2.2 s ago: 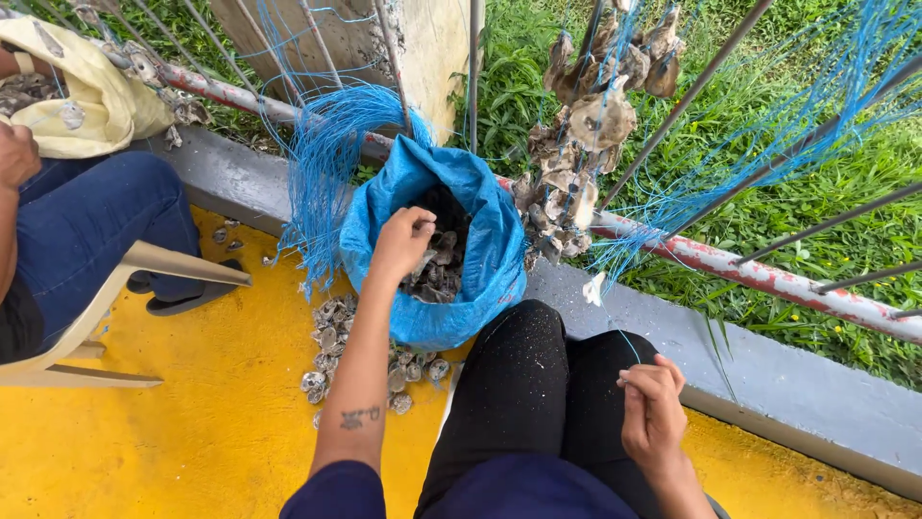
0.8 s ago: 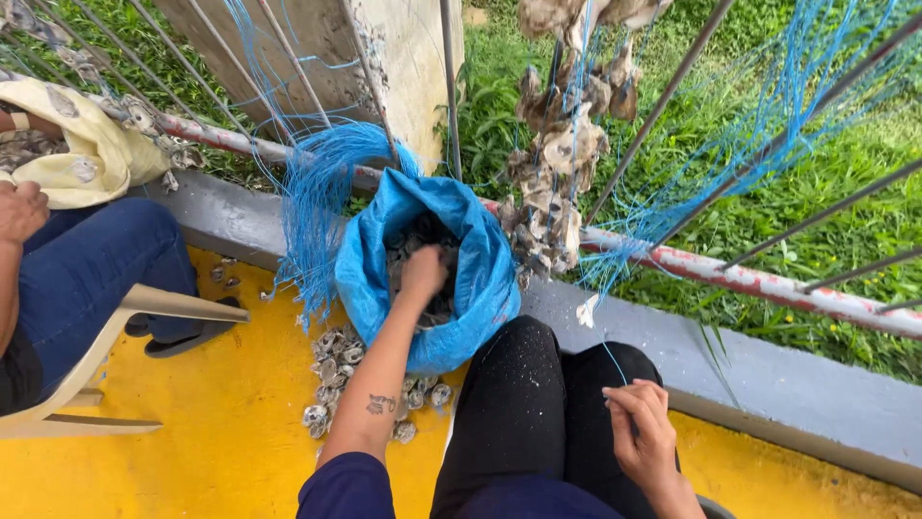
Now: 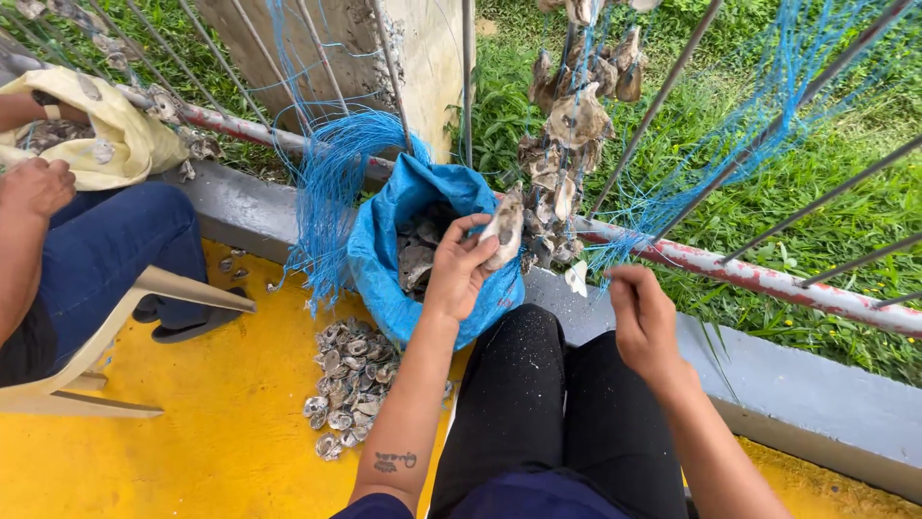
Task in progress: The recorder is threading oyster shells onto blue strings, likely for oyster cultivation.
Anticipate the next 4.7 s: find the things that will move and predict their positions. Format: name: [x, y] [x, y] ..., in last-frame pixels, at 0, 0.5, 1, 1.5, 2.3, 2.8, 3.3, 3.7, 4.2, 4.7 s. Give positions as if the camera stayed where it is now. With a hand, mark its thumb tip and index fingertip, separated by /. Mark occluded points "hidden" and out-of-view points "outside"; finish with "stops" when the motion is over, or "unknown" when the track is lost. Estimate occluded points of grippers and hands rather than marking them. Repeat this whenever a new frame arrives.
elongated oyster shell: [503, 231] [533, 248] [558, 277] [590, 344] [643, 290] [665, 275] [665, 261] [664, 249] [656, 248] [631, 265]
blue string strung with oyster shells: [588, 277] [575, 239] [573, 244] [573, 281] [629, 270] [666, 267] [658, 246] [661, 239] [652, 224] [644, 225]
left hand: [491, 240]/[484, 220] [515, 261]/[537, 245] [539, 277]/[555, 260] [559, 291]/[570, 271] [640, 274]/[638, 279] [681, 289]/[680, 274] [680, 251]/[673, 240] [668, 242]/[676, 234] [651, 221]/[640, 214] [641, 215]/[639, 219]
right hand: [616, 284]/[611, 275] [590, 241]/[589, 237] [592, 251]/[588, 242] [593, 332]/[588, 327] [658, 310]/[652, 298] [691, 285]/[696, 270] [689, 237]/[679, 228] [679, 221]/[664, 221] [665, 229]/[684, 200] [660, 246]/[664, 225]

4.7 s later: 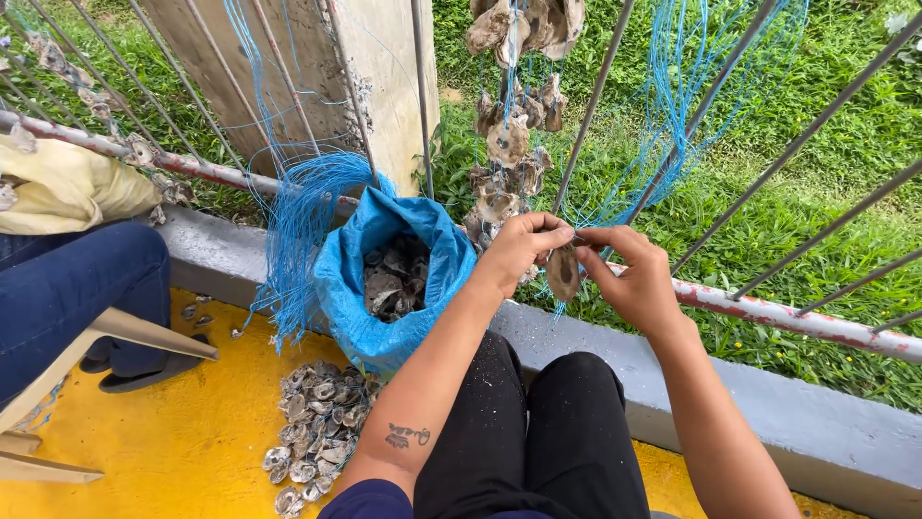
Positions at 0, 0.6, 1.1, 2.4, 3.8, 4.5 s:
elongated oyster shell: [563, 272] [573, 256] [573, 246] [552, 259] hidden [563, 283]
left hand: [570, 231]/[570, 236] [560, 238]/[554, 234] [565, 253]/[559, 248] [569, 252]/[567, 251] [565, 245]/[562, 240] [558, 249]/[564, 253]
right hand: [582, 252]/[583, 234] [595, 233]/[601, 228] [600, 231]/[606, 229] [577, 248]/[579, 239] [581, 247]/[582, 236] [578, 252]/[581, 243]

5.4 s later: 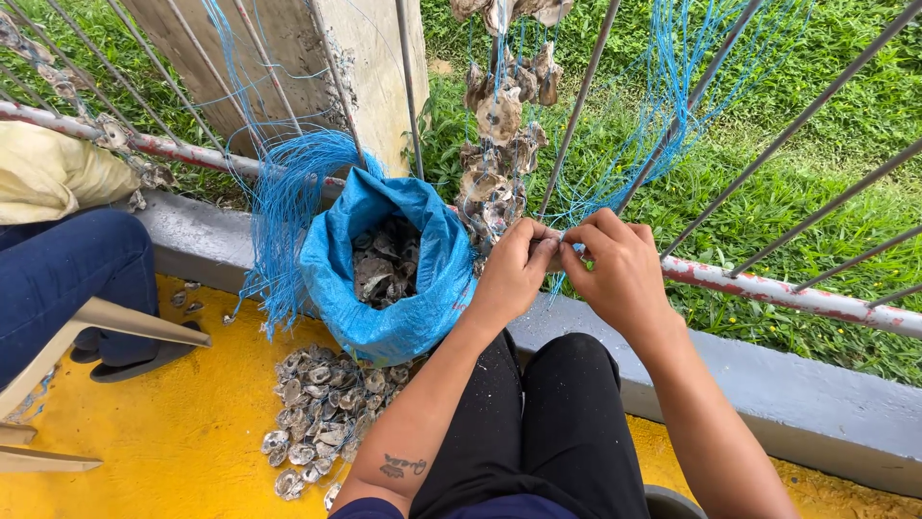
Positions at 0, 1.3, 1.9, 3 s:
elongated oyster shell: [549, 255] [552, 265] [543, 256] [494, 285]
blue string strung with oyster shells: [558, 239] [555, 252] [557, 271] [494, 251]
left hand: [552, 239]/[550, 240] [546, 251]/[538, 251] [554, 282]/[545, 284] [389, 274]/[391, 266]
right hand: [563, 250]/[569, 243] [569, 253]/[576, 247] [572, 257]/[575, 251] [561, 348]/[562, 336]

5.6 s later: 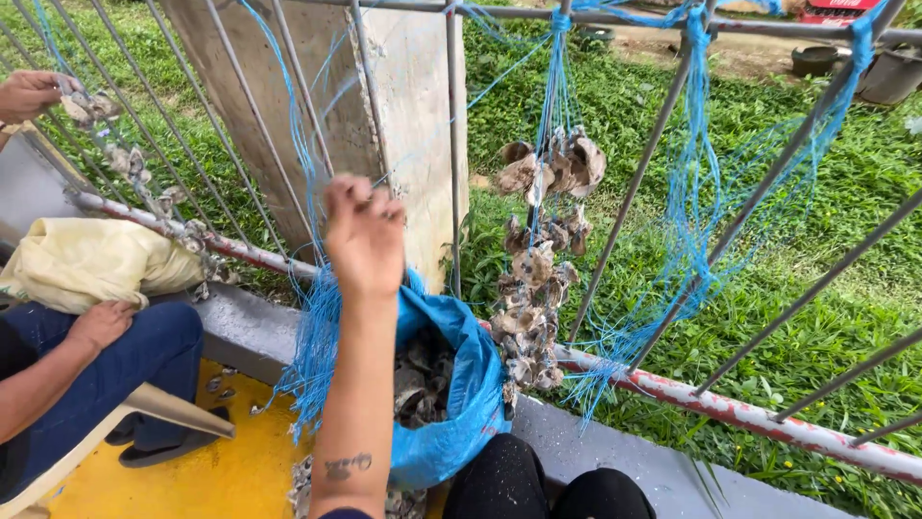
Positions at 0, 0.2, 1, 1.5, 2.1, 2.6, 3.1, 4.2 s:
round whitish oyster shell: hidden hidden hidden hidden hidden hidden [427, 332] [471, 325]
long thin blue string: [447, 123] [472, 149] [554, 332] [650, 301] [715, 280] [707, 298] [688, 307] [627, 396]
left hand: [339, 197]/[345, 190] [319, 314]/[329, 309] [554, 478]/[555, 468] [428, 364]/[428, 356] [478, 371]/[475, 350] [470, 356]/[464, 347] [415, 336]/[419, 337] [446, 320]/[472, 290]

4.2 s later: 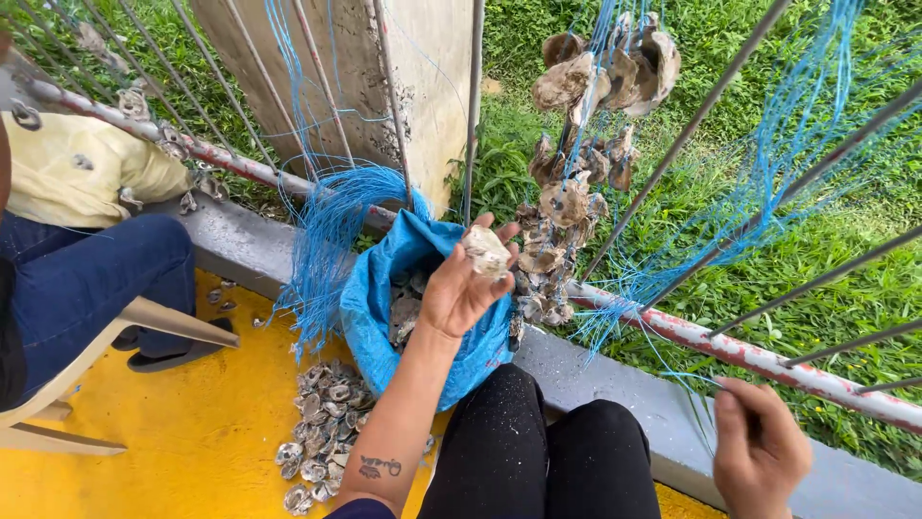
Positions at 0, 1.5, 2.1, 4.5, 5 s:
round whitish oyster shell: [486, 252] [592, 273] [611, 276] [612, 113] [606, 88]
long thin blue string: [648, 334] [641, 300] [644, 275] [663, 285] [664, 282]
left hand: [458, 246]/[487, 213] [592, 258]/[605, 231] [598, 281]/[604, 248] [633, 100]/[598, 22] [623, 82]/[598, 39]
right hand: [734, 395]/[735, 391] [677, 301]/[678, 290] [657, 296]/[650, 271] unknown

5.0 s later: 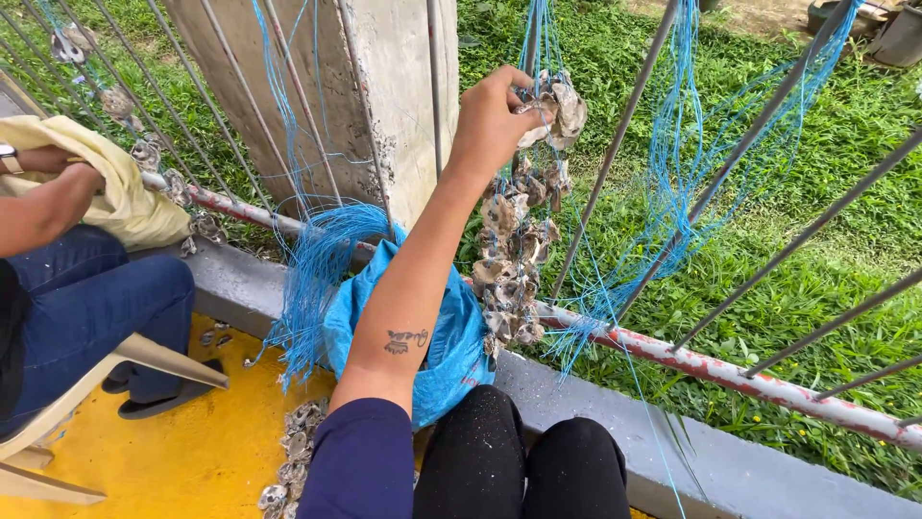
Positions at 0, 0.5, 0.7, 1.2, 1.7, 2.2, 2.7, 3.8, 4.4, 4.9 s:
round whitish oyster shell: [534, 121] [537, 115] [537, 117] [537, 114] [540, 116] [539, 104] [538, 99] [543, 113] [538, 120] [531, 122]
long thin blue string: [599, 281] [647, 249] [605, 178] [590, 139] [601, 147] [625, 129] [612, 140] [549, 162] [598, 263] [594, 259]
left hand: [547, 115]/[524, 84] [550, 105]/[529, 87] [552, 104]/[529, 86] [546, 102]/[530, 82] [552, 100]/[537, 72] [554, 86]/[545, 62] [553, 95]/[545, 68] [559, 101]/[538, 81] [556, 102]/[536, 85] [547, 97]/[530, 89]

